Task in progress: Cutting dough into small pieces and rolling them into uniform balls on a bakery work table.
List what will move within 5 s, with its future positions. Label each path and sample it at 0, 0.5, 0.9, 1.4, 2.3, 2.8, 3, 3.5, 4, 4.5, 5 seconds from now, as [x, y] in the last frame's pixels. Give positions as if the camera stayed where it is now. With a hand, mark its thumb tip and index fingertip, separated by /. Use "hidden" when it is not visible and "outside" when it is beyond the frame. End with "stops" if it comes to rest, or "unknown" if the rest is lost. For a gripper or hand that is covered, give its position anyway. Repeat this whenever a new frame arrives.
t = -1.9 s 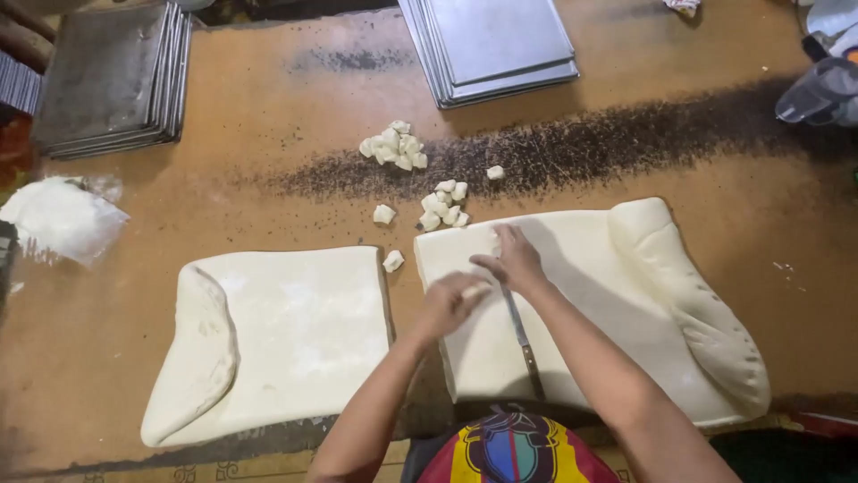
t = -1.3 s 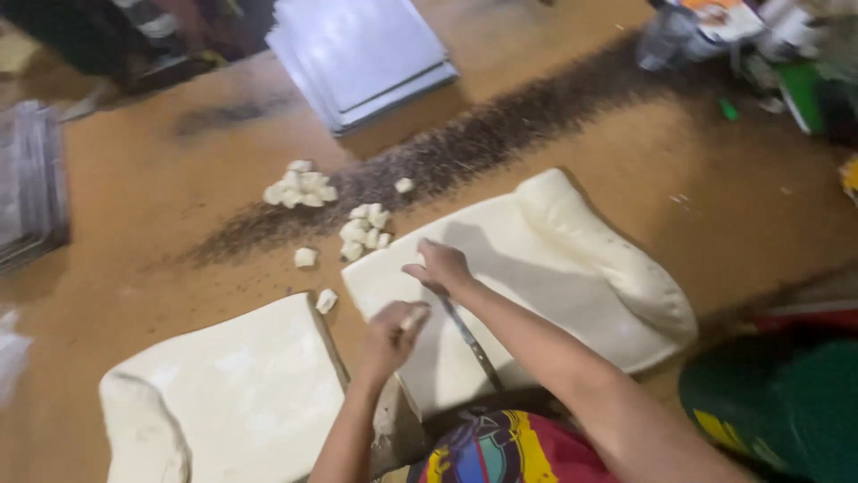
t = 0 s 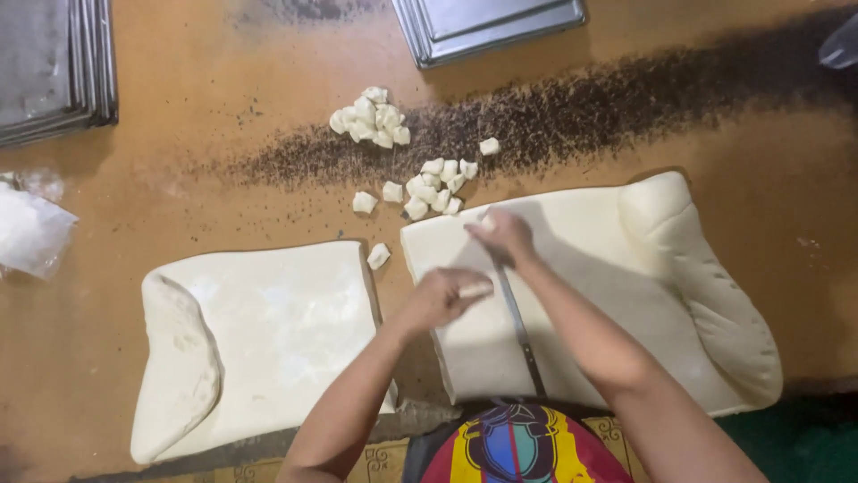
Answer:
long knife with dark handle: [519, 326] [519, 326] [519, 326] [519, 326] [457, 306] [455, 331] [499, 442] [456, 263] [508, 423] [468, 251] [513, 403]
bunch of small dough pieces: [437, 188] [452, 181] [550, 73] stops
single small dough piece: [378, 255] [379, 237] [380, 226] [425, 187] [414, 229] [411, 229] hidden hidden hidden hidden hidden
left hand: [489, 297]/[495, 290] [450, 195]/[450, 154] [390, 235]/[384, 224] [455, 205]/[430, 186] [420, 238]/[412, 229] [411, 244]/[410, 230] [399, 279]/[391, 272] [360, 356]/[354, 344] [347, 349]/[350, 338] [369, 374]/[364, 362] [368, 362]/[362, 356]
right hand: [467, 230]/[484, 222] [465, 192]/[459, 158] [559, 183]/[557, 174] [536, 353]/[536, 314] [471, 349]/[461, 312] [471, 386]/[457, 335] outside/[504, 451] [464, 299]/[457, 259] [516, 463]/[501, 413] [474, 287]/[468, 250] [522, 439]/[512, 389]

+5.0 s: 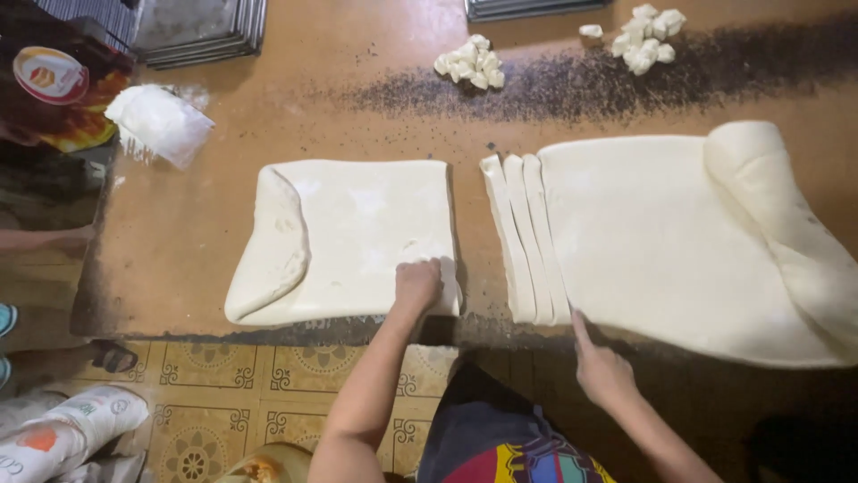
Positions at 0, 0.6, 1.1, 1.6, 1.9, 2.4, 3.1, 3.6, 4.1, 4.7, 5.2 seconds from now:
long knife with dark handle: [579, 326] [557, 174] [596, 336] [670, 256] [653, 216] stops
long dough strip: [509, 241] [509, 241] [509, 241] [509, 241] [509, 241] [511, 250] [494, 222] [449, 230] [424, 221] [418, 230] [413, 238]
single small dough piece: hidden hidden hidden [476, 283] [496, 221] [475, 176] hidden hidden hidden hidden hidden
left hand: [438, 277]/[432, 273] [430, 286]/[431, 279] [435, 287]/[427, 275] [503, 298]/[485, 281] [497, 261]/[500, 235] [477, 250]/[473, 231] [473, 243]/[457, 198] [517, 188]/[506, 155] [494, 168]/[493, 136] [477, 196]/[503, 122] [500, 197]/[496, 190]
right hand: [586, 358]/[580, 310] [562, 201]/[559, 166] [603, 373]/[593, 324] [634, 313]/[669, 273] [490, 221]/[484, 214] [473, 180]/[474, 174] [556, 219]/[576, 202] [464, 156]/[475, 171] [459, 161]/[467, 130] [476, 189]/[482, 174] [484, 183]/[501, 147]

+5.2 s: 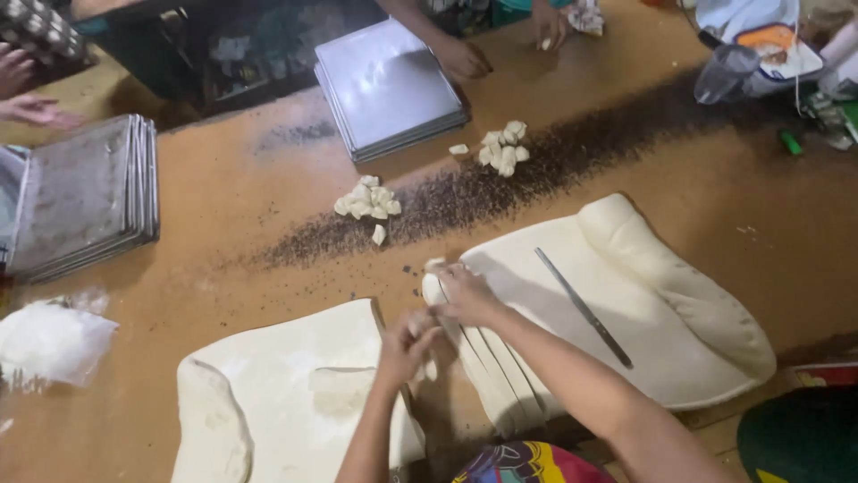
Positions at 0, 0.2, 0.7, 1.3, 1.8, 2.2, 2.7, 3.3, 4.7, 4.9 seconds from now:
long dough strip: [369, 384] [349, 372] [348, 382] [344, 380] [345, 385] [358, 373] [343, 377] [337, 379] [365, 306] [374, 323]
left hand: [439, 329]/[433, 323] [400, 312]/[402, 264] [395, 334]/[389, 273] [390, 346]/[377, 283] [412, 349]/[403, 335] [411, 332]/[410, 333] [383, 323]/[380, 304] [391, 337]/[388, 323] [374, 348]/[347, 292] [368, 328]/[365, 325]
right hand: [420, 313]/[425, 272] [401, 312]/[411, 309] [399, 327]/[401, 308] [392, 335]/[389, 316] [410, 329]/[405, 284] [395, 315]/[406, 310] [373, 330]/[359, 316] [391, 321]/[385, 280] [365, 337]/[369, 329] [362, 335]/[352, 329]

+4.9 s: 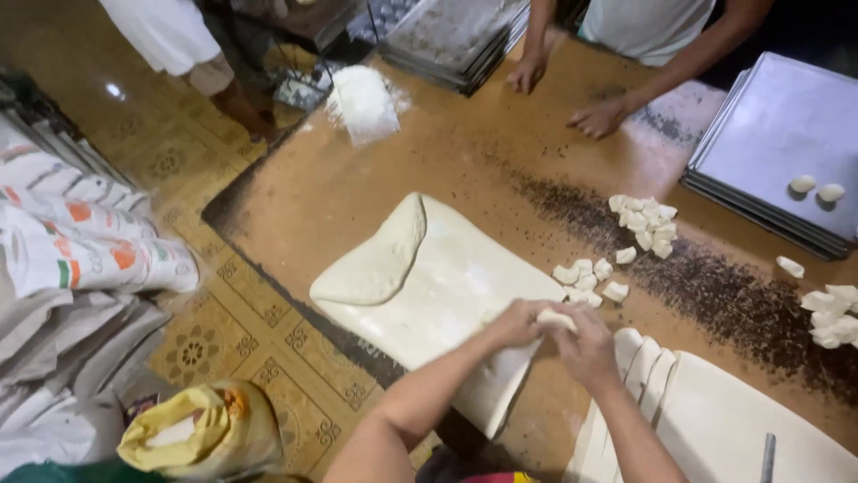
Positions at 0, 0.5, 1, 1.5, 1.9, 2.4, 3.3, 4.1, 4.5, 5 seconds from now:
long dough strip: [554, 319] [570, 336] [567, 331] [582, 351] [569, 320] [550, 296] [587, 398] [589, 323] [593, 360] [588, 341]
left hand: [561, 324]/[558, 318] [546, 353]/[601, 299] [578, 348]/[581, 329] [572, 368]/[563, 366] [562, 323]/[589, 297] [565, 316]/[560, 264] [597, 403]/[609, 406] [578, 343]/[603, 315] [591, 373]/[579, 370] [585, 344]/[604, 335]
right hand: [550, 322]/[551, 311] [556, 338]/[556, 329] [582, 339]/[601, 307] [589, 327]/[600, 334] [565, 324]/[568, 317] [559, 345]/[574, 306] [604, 341]/[620, 348] [593, 341]/[621, 319] [609, 338]/[612, 350] [574, 336]/[588, 332]

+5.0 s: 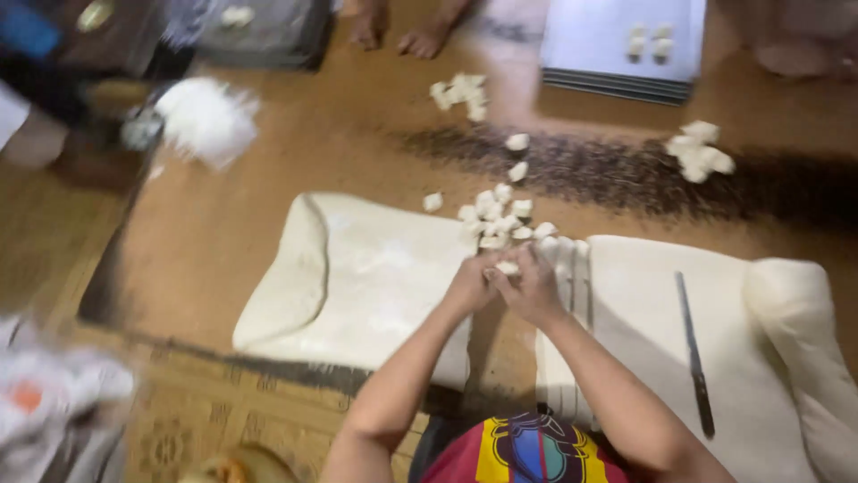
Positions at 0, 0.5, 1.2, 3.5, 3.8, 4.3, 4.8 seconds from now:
long dough strip: [550, 349] [550, 349] [550, 349] [584, 363] [565, 315] [504, 340] [482, 321]
bunch of small dough pieces: [496, 219] [496, 219] [498, 222] [503, 117] stops
left hand: [506, 272]/[519, 256] [481, 280]/[510, 231] [474, 180]/[465, 195] unknown
right hand: [493, 270]/[503, 261] [485, 268]/[488, 263] [499, 288]/[522, 237] [592, 371]/[585, 382] [602, 335]/[603, 319] [579, 307]/[592, 289] [567, 296]/[581, 298]

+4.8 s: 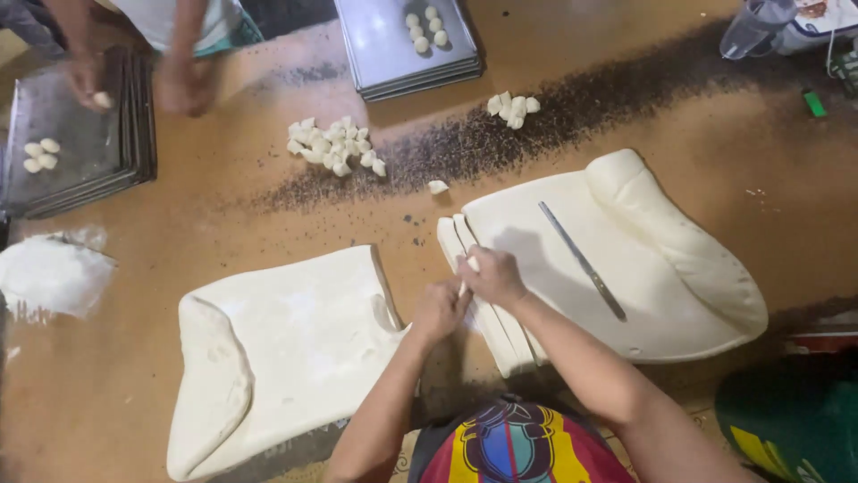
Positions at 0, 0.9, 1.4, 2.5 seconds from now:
long dough strip: [409, 329] [429, 338] [426, 317] [420, 310]
left hand: [474, 303]/[475, 301] [453, 290]/[442, 249] [462, 256]/[459, 228] [480, 252]/[480, 252]
right hand: [458, 269]/[471, 265] [464, 261]/[471, 224] [440, 246]/[445, 231] [466, 216]/[480, 219]

